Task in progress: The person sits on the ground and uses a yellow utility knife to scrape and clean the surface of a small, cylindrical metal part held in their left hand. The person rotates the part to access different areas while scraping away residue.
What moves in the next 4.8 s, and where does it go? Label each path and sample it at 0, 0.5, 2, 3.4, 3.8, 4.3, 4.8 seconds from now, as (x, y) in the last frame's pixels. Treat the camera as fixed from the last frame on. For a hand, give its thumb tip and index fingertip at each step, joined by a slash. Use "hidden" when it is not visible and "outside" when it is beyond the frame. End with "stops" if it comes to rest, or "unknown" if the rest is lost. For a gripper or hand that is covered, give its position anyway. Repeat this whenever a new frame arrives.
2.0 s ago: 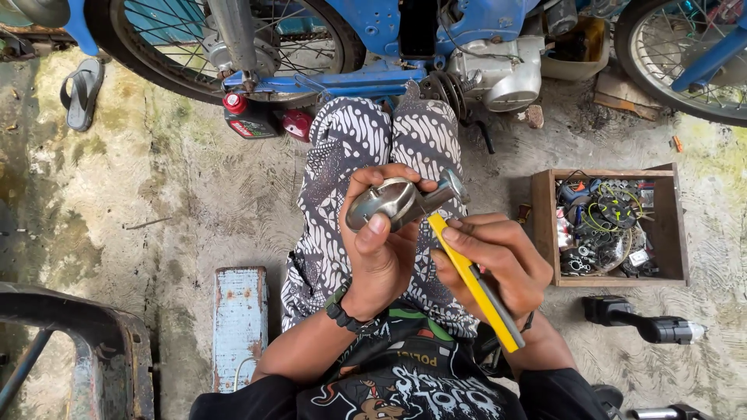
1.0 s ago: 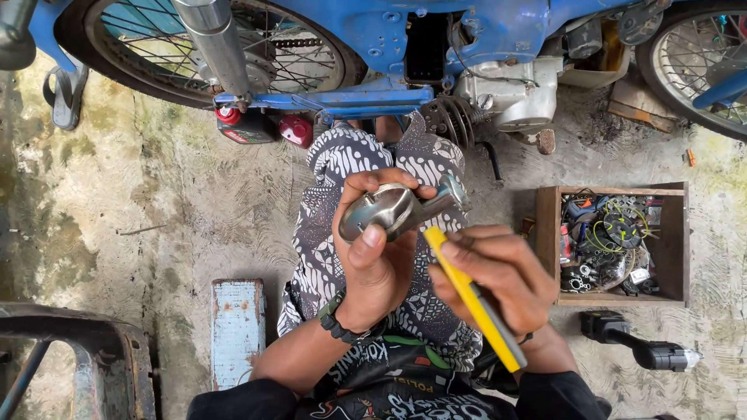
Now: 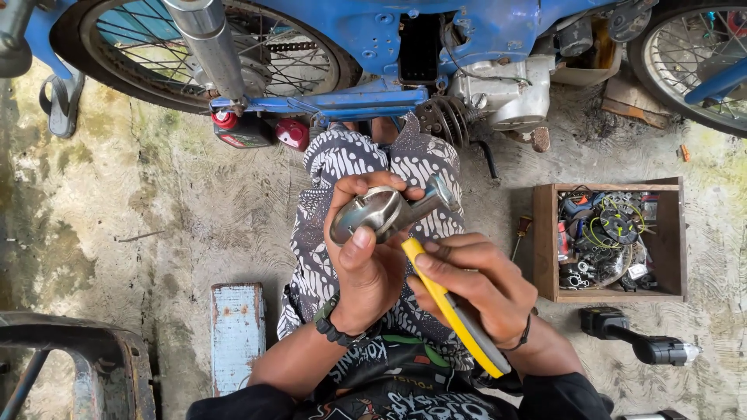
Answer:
silver metal part with round cup and stem: (389, 212) (390, 219) (392, 218) (380, 285) (367, 395) outside outside
yellow utility knife: (454, 307) (461, 310) (453, 310) (453, 363) outside outside outside
left hand: (362, 228)/(365, 188) (363, 233)/(365, 193) (366, 230)/(368, 191) (359, 308)/(356, 259) outside/(345, 362) outside outside
right hand: (410, 272)/(421, 262) (422, 284)/(426, 273) (417, 282)/(422, 272) (404, 336)/(422, 325) outside outside outside

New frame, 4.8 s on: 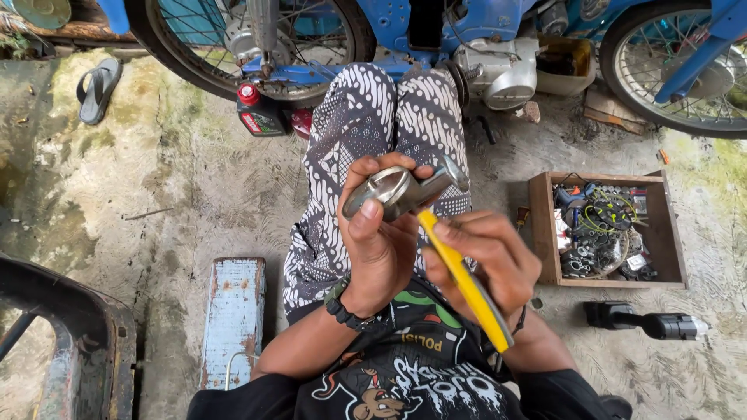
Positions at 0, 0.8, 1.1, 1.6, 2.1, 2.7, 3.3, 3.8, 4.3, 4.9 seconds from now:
yellow utility knife: (465, 280) (500, 270) (480, 270) (474, 276) (471, 268) (462, 272) (492, 260) (496, 256) (485, 256) (502, 257)
left hand: (373, 204)/(379, 170) (381, 209)/(392, 167) (377, 206)/(386, 161) (365, 201)/(384, 157) (365, 196)/(378, 157) (370, 195)/(378, 157) (377, 197)/(384, 157) (374, 193)/(386, 158) (372, 189)/(386, 155) (379, 206)/(383, 165)
right hand: (424, 249)/(438, 237) (475, 257)/(477, 233) (444, 254)/(455, 233) (445, 263)/(458, 239) (440, 243)/(457, 225) (429, 244)/(442, 232) (460, 227)/(476, 214) (465, 224)/(483, 209) (458, 225)/(474, 213) (468, 224)/(487, 209)

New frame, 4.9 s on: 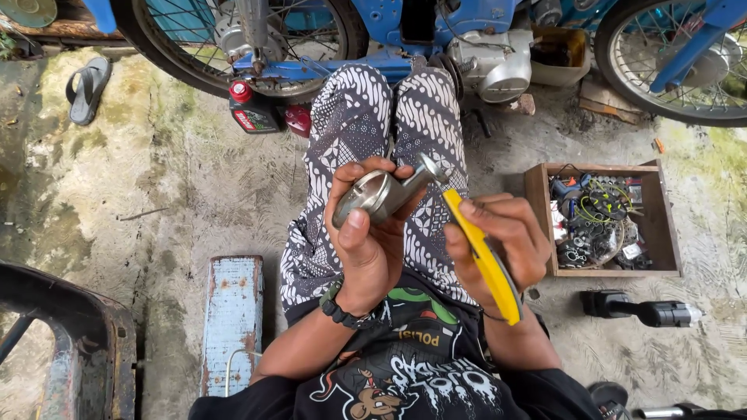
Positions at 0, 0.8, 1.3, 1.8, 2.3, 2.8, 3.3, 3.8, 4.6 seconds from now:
silver metal part with round cup and stem: (386, 195) (383, 194) (386, 194) (385, 195) (389, 187) (402, 195) (396, 183) stops
yellow utility knife: (483, 255) (468, 265) (459, 264) (454, 258) (472, 244) (485, 238) (478, 227) (455, 246) (445, 209)
left hand: (361, 212)/(363, 178) (356, 208)/(359, 177) (363, 212)/(361, 183) (363, 214)/(359, 184) (340, 197)/(360, 177) (367, 209)/(387, 172) (369, 191)/(383, 166) (370, 186)/(380, 174) (388, 202)/(383, 148)
right hand: (448, 228)/(464, 212) (440, 234)/(453, 222) (426, 245)/(440, 226) (419, 229)/(440, 221) (443, 221)/(453, 201) (459, 218)/(467, 193) (433, 245)/(458, 192) (492, 356)/(436, 197) (425, 202)/(427, 186)

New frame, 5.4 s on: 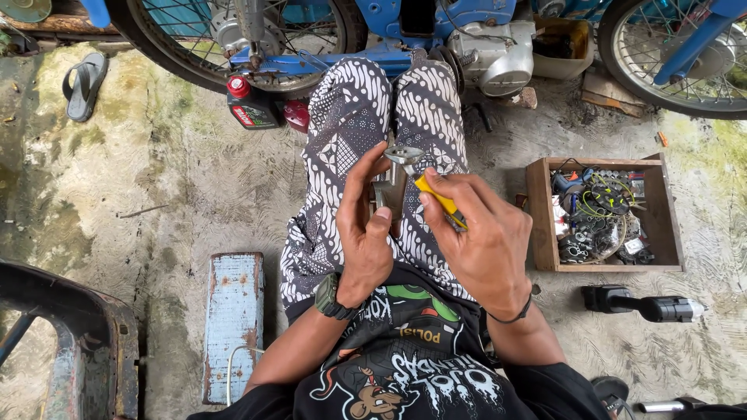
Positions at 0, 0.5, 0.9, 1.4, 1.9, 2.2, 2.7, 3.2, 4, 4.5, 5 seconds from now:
yellow utility knife: (446, 203) (441, 194) (452, 197) (449, 201) (464, 195) (461, 183) (465, 190) (463, 185) (468, 195) (453, 199) (452, 190)
left hand: (384, 209)/(381, 147) (378, 205)/(375, 144) (379, 205)/(374, 144) (383, 206)/(383, 145) (377, 203)/(374, 140) (376, 202)/(380, 133) (372, 183)/(390, 139) (382, 187)/(384, 141) (376, 170)/(396, 161) (355, 158)/(388, 154) (346, 168)/(371, 170)
right hand: (425, 192)/(423, 181) (426, 188)/(427, 172) (429, 184)/(430, 173) (424, 188)/(424, 177) (447, 180)/(446, 168) (453, 179)/(440, 162) (447, 174)/(443, 163) (434, 175)/(437, 165) (441, 189)/(442, 176) (424, 197)/(432, 173) (427, 184)/(431, 173)

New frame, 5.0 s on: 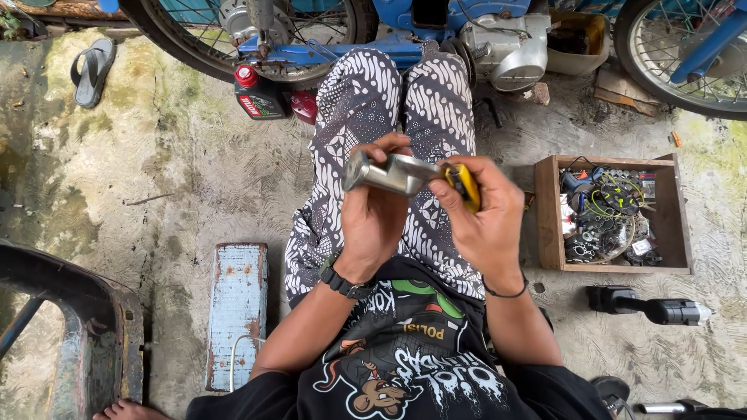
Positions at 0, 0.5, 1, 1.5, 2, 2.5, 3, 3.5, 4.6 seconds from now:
silver metal part with round cup and stem: (394, 174) (410, 169) (391, 145) (394, 153) (395, 156) (392, 155) (391, 155) (393, 157) (385, 148)
yellow utility knife: (463, 187) (466, 152) (469, 170) (443, 194) (444, 198) (439, 202) (433, 204) (436, 200) (449, 223)
left hand: (355, 161)/(381, 164) (343, 146)/(415, 126) (380, 164)/(384, 135) (384, 176)/(389, 155) (394, 186)/(390, 173) (387, 185)/(384, 174) (386, 185)/(386, 173) (384, 188)/(390, 177) (397, 171)/(376, 158)
right hand: (438, 180)/(442, 169) (430, 153)/(430, 144) (451, 175)/(453, 145) (428, 197)/(428, 175) (421, 194)/(434, 185) (418, 200)/(427, 189) (412, 200)/(428, 199) (409, 197)/(429, 192) (455, 255)/(452, 208)

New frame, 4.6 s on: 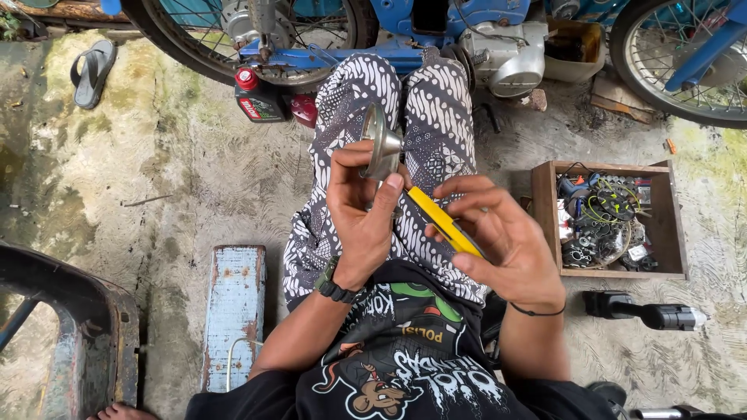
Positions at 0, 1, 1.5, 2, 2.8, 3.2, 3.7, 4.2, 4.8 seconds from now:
silver metal part with round cup and stem: (384, 152) (404, 168) (408, 169) (410, 172) (409, 173) (411, 174) stops
yellow utility knife: (447, 226) (469, 257) (465, 264) (463, 273) (470, 266) (475, 267) (470, 280) stops
left hand: (396, 175)/(375, 161) (365, 180)/(402, 179) (373, 185)/(407, 184) (372, 189)/(405, 187) (375, 190)/(411, 186) (375, 193)/(411, 189) stops
right hand: (453, 258)/(451, 212) (421, 224)/(429, 213) (425, 224)/(426, 221) (418, 234)/(419, 234) (423, 221)/(434, 224) (426, 216)/(434, 226) (415, 232)/(427, 240) stops

